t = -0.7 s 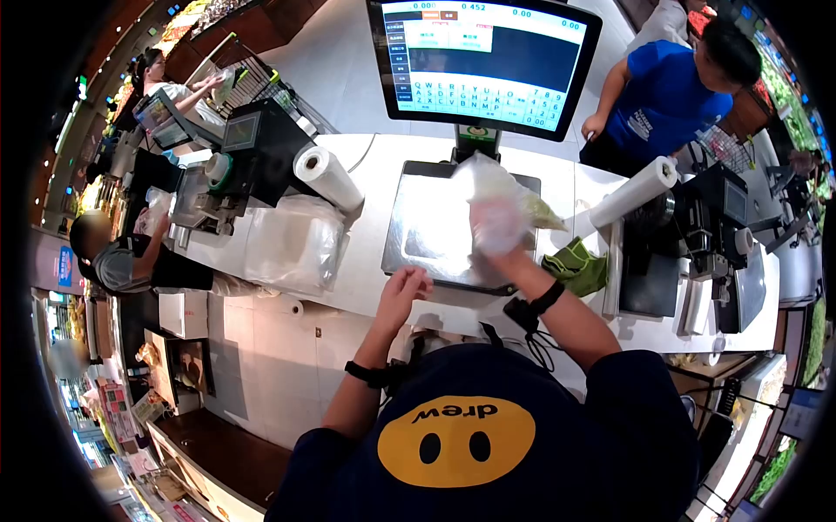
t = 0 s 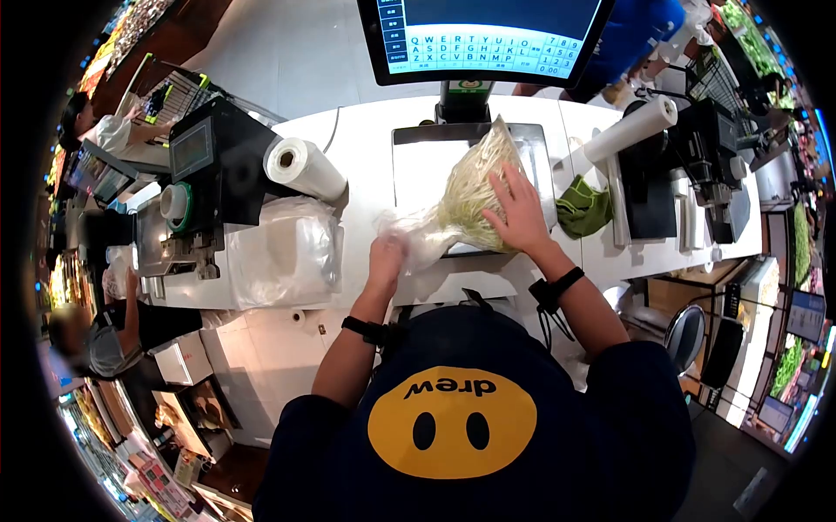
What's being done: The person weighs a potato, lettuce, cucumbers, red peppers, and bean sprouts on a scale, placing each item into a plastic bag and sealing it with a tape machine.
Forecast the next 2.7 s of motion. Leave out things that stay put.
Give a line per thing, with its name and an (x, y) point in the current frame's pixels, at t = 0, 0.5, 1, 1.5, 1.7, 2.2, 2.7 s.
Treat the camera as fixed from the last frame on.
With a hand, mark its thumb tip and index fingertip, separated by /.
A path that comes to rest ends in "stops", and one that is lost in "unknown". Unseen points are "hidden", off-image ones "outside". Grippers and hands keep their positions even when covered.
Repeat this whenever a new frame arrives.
left hand: (400, 240)/(406, 237) (362, 218)/(376, 220) (372, 230)/(377, 245) (356, 248)/(364, 252) (358, 248)/(366, 252) (375, 242)/(381, 248) (380, 241)/(382, 246)
right hand: (491, 208)/(494, 173) (481, 195)/(506, 162) (521, 120)/(527, 103) (421, 46)/(427, 23) (449, 63)/(456, 36) (571, 237)/(576, 230) (542, 257)/(551, 244)

